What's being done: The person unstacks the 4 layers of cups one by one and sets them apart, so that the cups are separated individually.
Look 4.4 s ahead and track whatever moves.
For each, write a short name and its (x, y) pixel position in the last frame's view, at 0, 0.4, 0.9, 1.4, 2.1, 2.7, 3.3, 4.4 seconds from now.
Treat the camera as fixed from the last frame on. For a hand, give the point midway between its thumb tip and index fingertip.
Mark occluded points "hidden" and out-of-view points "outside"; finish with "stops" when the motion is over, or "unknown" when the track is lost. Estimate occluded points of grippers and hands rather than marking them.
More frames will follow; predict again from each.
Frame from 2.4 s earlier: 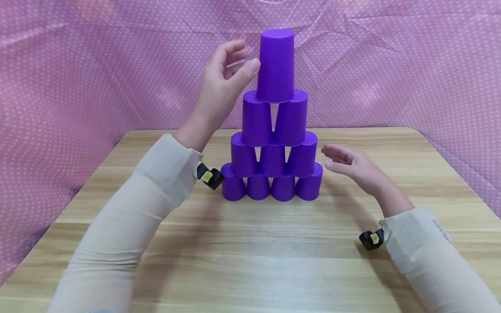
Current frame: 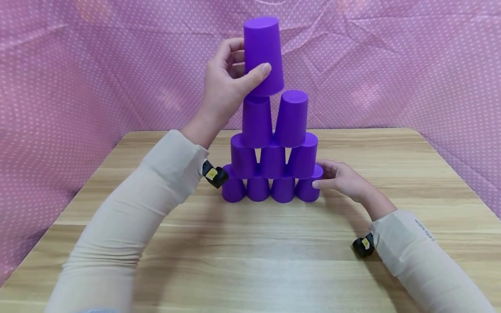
purple plastic cup: (263, 57) (240, 56) (203, 57) (175, 75) (153, 107) (159, 136) (165, 154) (166, 160)
left hand: (259, 58) (235, 57) (200, 60) (172, 76) (150, 105) (156, 134) (160, 152) (160, 159)

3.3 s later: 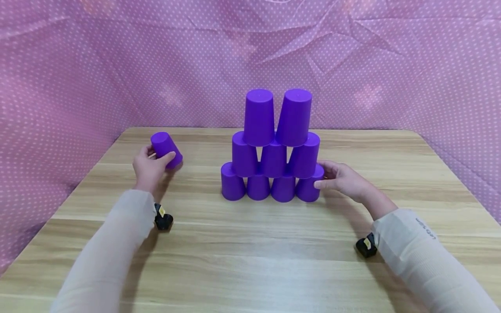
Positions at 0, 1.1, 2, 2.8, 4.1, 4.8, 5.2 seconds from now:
purple plastic cup: (259, 117) (259, 117) (259, 117) (259, 117) (260, 117) (254, 115) (237, 109)
left hand: (162, 148) (161, 155) (167, 115) (221, 107) (258, 114) (252, 112) (234, 106)

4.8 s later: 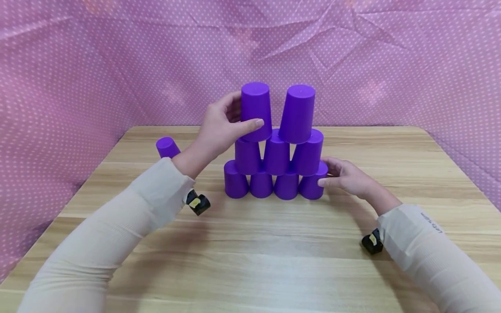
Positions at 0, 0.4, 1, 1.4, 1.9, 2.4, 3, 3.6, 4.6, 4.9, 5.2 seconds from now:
purple plastic cup: (256, 112) (239, 106) (213, 113) (200, 121) (181, 134) (160, 143) (144, 157) (143, 162) (148, 165) stops
left hand: (254, 109) (235, 103) (211, 111) (196, 119) (178, 131) (156, 140) (141, 153) (137, 158) (142, 163) stops

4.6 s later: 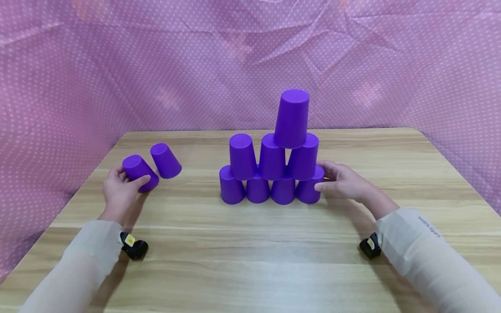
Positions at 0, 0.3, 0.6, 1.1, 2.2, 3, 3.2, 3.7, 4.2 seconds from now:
left hand: (135, 170) (136, 171) (137, 171) (131, 160) (189, 122) (262, 117) (272, 113) (287, 109) (293, 114)

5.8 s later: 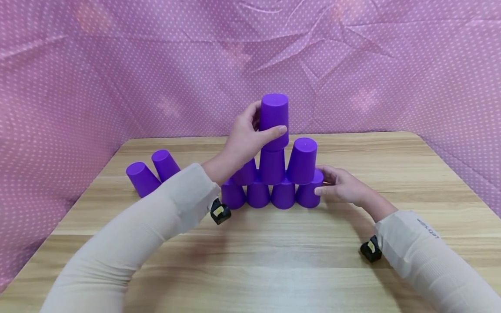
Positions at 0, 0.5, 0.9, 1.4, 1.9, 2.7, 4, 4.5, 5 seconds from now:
purple plastic cup: (274, 122) (260, 120) (248, 120) (224, 117) (200, 122) (174, 142) (172, 171) (171, 175) (166, 178)
left hand: (274, 115) (259, 114) (247, 114) (224, 111) (200, 117) (172, 139) (166, 166) (166, 171) (161, 174)

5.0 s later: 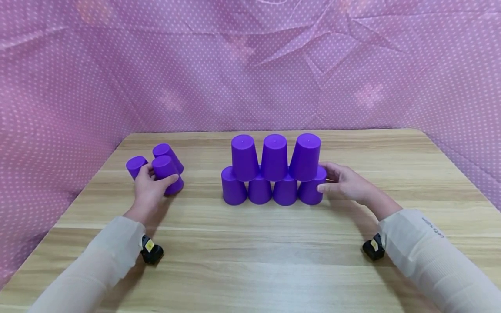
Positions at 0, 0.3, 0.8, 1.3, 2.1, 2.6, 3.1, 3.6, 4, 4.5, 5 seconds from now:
left hand: (163, 169) (162, 169) (160, 170) (152, 157) (174, 132) (196, 131) (218, 136) (236, 141) (241, 145) (244, 152) (244, 153)

